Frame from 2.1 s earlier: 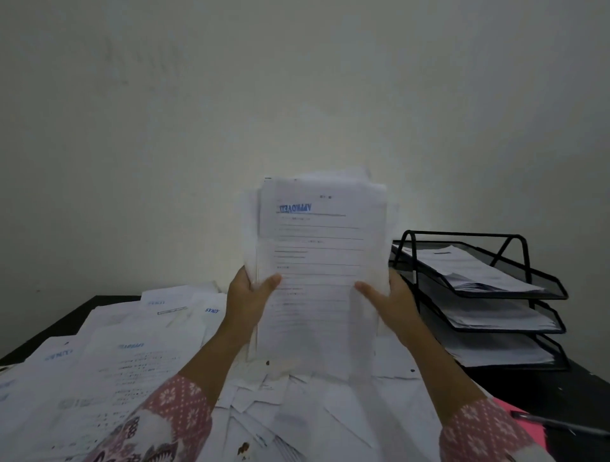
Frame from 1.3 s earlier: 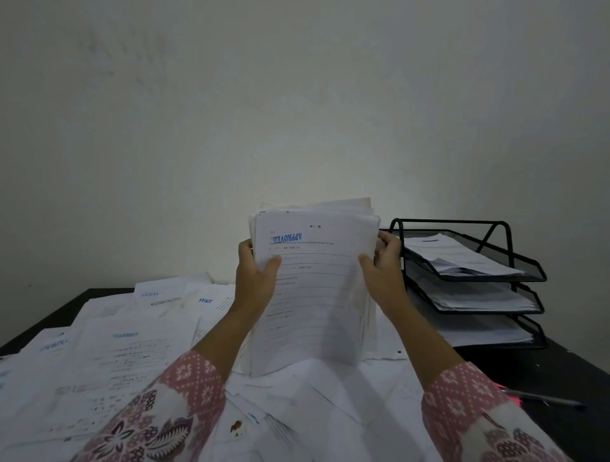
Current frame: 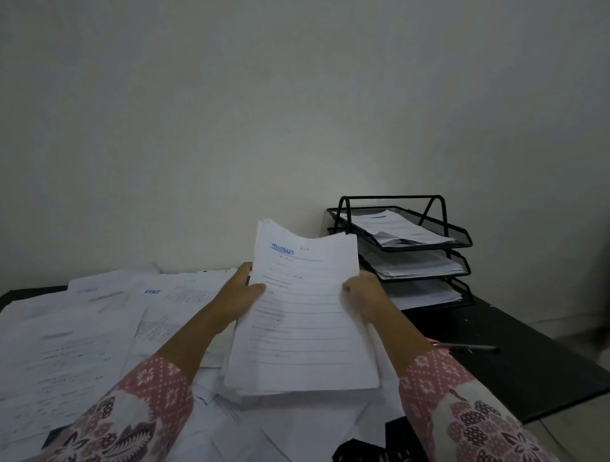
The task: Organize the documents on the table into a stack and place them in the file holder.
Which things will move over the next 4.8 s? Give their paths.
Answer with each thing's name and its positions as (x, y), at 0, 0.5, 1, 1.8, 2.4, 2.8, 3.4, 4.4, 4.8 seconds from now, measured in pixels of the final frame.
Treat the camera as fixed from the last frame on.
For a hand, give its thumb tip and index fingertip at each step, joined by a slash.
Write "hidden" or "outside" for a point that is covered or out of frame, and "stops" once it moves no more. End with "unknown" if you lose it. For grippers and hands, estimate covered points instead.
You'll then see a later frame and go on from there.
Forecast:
paper stack with blue APPROVED stamp: (303, 310) (389, 308) (417, 283) (424, 260) (410, 260) (406, 261) (381, 263) stops
paper stack with printed tables: (172, 314) (172, 314) (172, 314) (172, 314) (172, 314) (172, 314) (172, 314) (191, 312) (232, 316)
left hand: (266, 280)/(264, 264) (344, 310)/(343, 300) (369, 294)/(366, 281) (390, 265)/(384, 274) (384, 284)/(375, 263) (374, 284)/(369, 267) (228, 331)/(224, 314) (206, 314)/(212, 308) (238, 311)/(244, 318)
right hand: (350, 287)/(345, 282) (426, 301)/(429, 302) (454, 294)/(456, 303) (447, 280)/(448, 276) (436, 266)/(443, 262) (430, 265)/(432, 260) (282, 310)/(286, 305) (273, 321)/(271, 312) (253, 317)/(263, 315)

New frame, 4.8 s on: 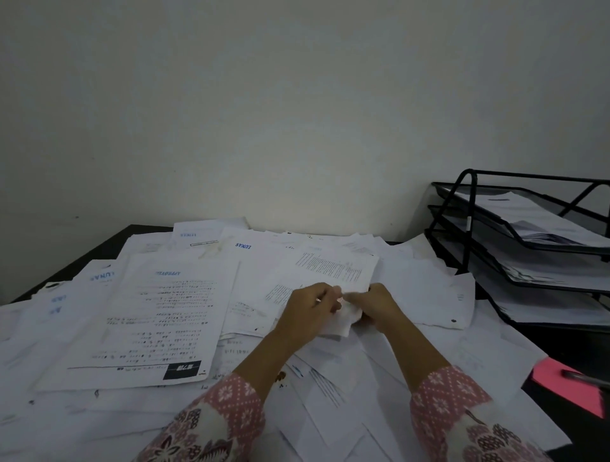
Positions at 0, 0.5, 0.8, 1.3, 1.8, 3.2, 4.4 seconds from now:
paper stack with printed tables: (316, 286) (351, 259) (326, 252) (268, 290) (233, 298) (212, 272) (307, 252)
left hand: (337, 287)/(341, 295) (185, 288)/(184, 275) (163, 302)/(112, 301) (115, 302)/(99, 299) (167, 278)/(165, 286) (158, 293)/(144, 273) (269, 249)/(255, 242)
right hand: (344, 293)/(353, 292) (388, 289)/(389, 283) (362, 282)/(363, 275) (309, 301)/(309, 291) (281, 301)/(283, 292) (312, 302)/(328, 293) (356, 260)/(360, 242)

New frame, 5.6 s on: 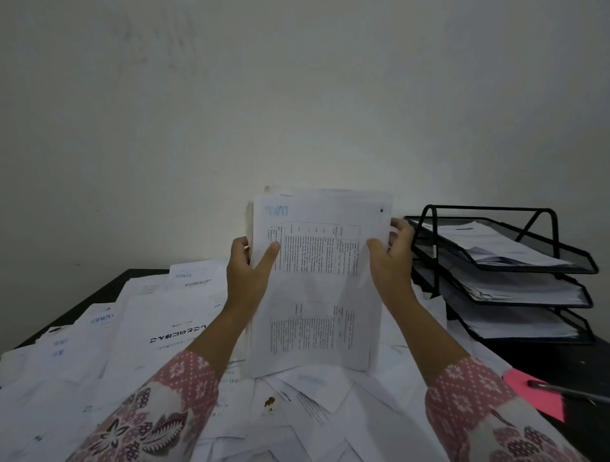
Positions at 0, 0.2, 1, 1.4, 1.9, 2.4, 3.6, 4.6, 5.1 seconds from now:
paper stack with printed tables: (316, 286) (320, 283) (316, 284) (317, 284) (371, 310) (409, 375) (511, 342) (518, 327) (507, 321)
left hand: (272, 240)/(262, 240) (277, 239)/(271, 232) (280, 248)/(275, 242) (289, 273)/(280, 265) (346, 287)/(332, 277) (378, 361)/(383, 348) (473, 360)/(456, 341) (413, 351)/(409, 338) (413, 351)/(408, 337)
right hand: (373, 238)/(386, 219) (378, 227)/(399, 176) (372, 230)/(392, 216) (368, 275)/(370, 267) (423, 273)/(425, 272) (461, 349)/(455, 340) (585, 379)/(585, 382) (562, 353)/(568, 346) (552, 330)/(559, 324)

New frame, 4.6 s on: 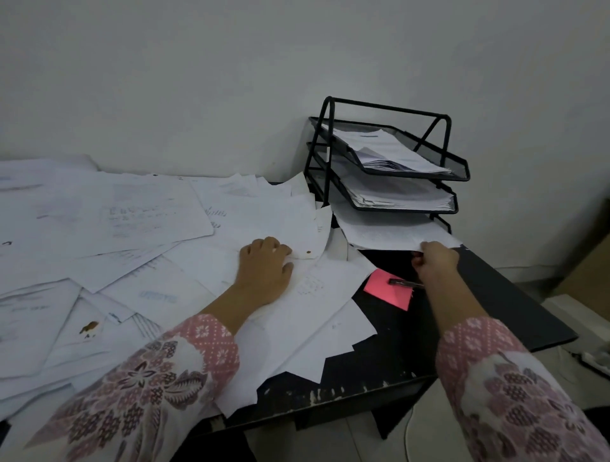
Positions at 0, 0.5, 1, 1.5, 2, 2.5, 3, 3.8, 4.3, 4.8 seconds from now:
paper stack with printed tables: (393, 231) (384, 226) (379, 225) (355, 225) stops
paper stack with boxed text and stained corner: (145, 213) (145, 213) (145, 213) (145, 213) (145, 213) (149, 214) (162, 220) (148, 242) (132, 234) (148, 225)
left hand: (288, 258)/(288, 246) (288, 258)/(287, 245) (288, 257)/(287, 244) (229, 243)/(240, 238) (90, 246)/(70, 232) (81, 247)/(50, 227) (77, 239)/(50, 208) (81, 243)/(59, 221) (24, 213)/(33, 208) outside
right hand: (420, 252)/(426, 246) (417, 232)/(425, 227) (414, 227)/(437, 229) (277, 237)/(275, 232) (196, 226)/(210, 227) (199, 227)/(209, 219) (210, 242)/(221, 235) (198, 251)/(212, 241) (177, 228)/(188, 215) (194, 232)/(202, 223)

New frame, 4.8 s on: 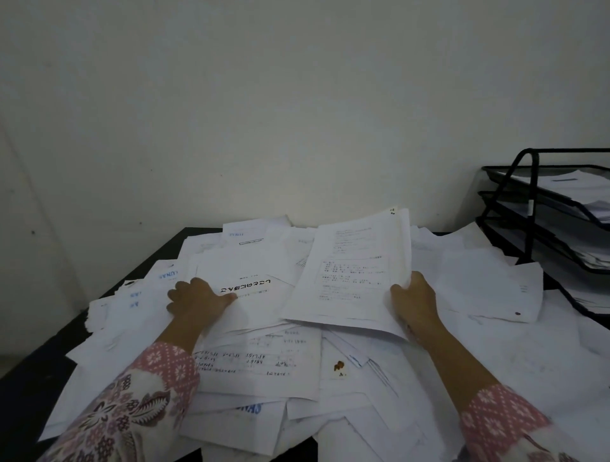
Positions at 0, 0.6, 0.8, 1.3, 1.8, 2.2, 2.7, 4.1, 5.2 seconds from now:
paper stack with boxed text and stained corner: (353, 276) (334, 272) (299, 290) (264, 287) (264, 281) (259, 288) (221, 283) (317, 201) (354, 238)
left hand: (236, 291)/(197, 290) (241, 292)/(229, 283) (240, 291)/(238, 287) (224, 296)/(211, 274) (222, 296)/(208, 274) (214, 302)/(202, 279) (175, 308)/(161, 287) (273, 223)/(264, 204) (302, 202)/(296, 202)
right hand: (400, 287)/(402, 278) (381, 283)/(384, 271) (356, 289)/(357, 278) (357, 286)/(360, 281) (386, 291)/(401, 287) (339, 292)/(354, 287) (345, 275)/(352, 273) (368, 214)/(378, 207) (419, 215)/(423, 203)

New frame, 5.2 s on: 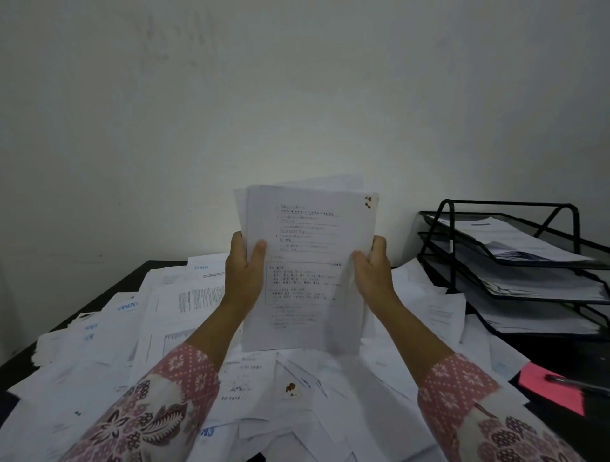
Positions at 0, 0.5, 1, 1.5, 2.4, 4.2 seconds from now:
paper stack with boxed text and stained corner: (307, 269) (313, 264) (361, 250) (421, 317) (521, 318) (530, 279)
left hand: (261, 237)/(256, 237) (267, 233)/(257, 211) (310, 244)/(300, 230) (368, 284)/(370, 276) (452, 319)/(461, 305) (484, 294)/(474, 277)
right hand: (358, 249)/(361, 240) (369, 263)/(368, 245) (411, 250)/(405, 240) (477, 299)/(465, 296) (566, 313)/(564, 314) (559, 289)/(566, 285)

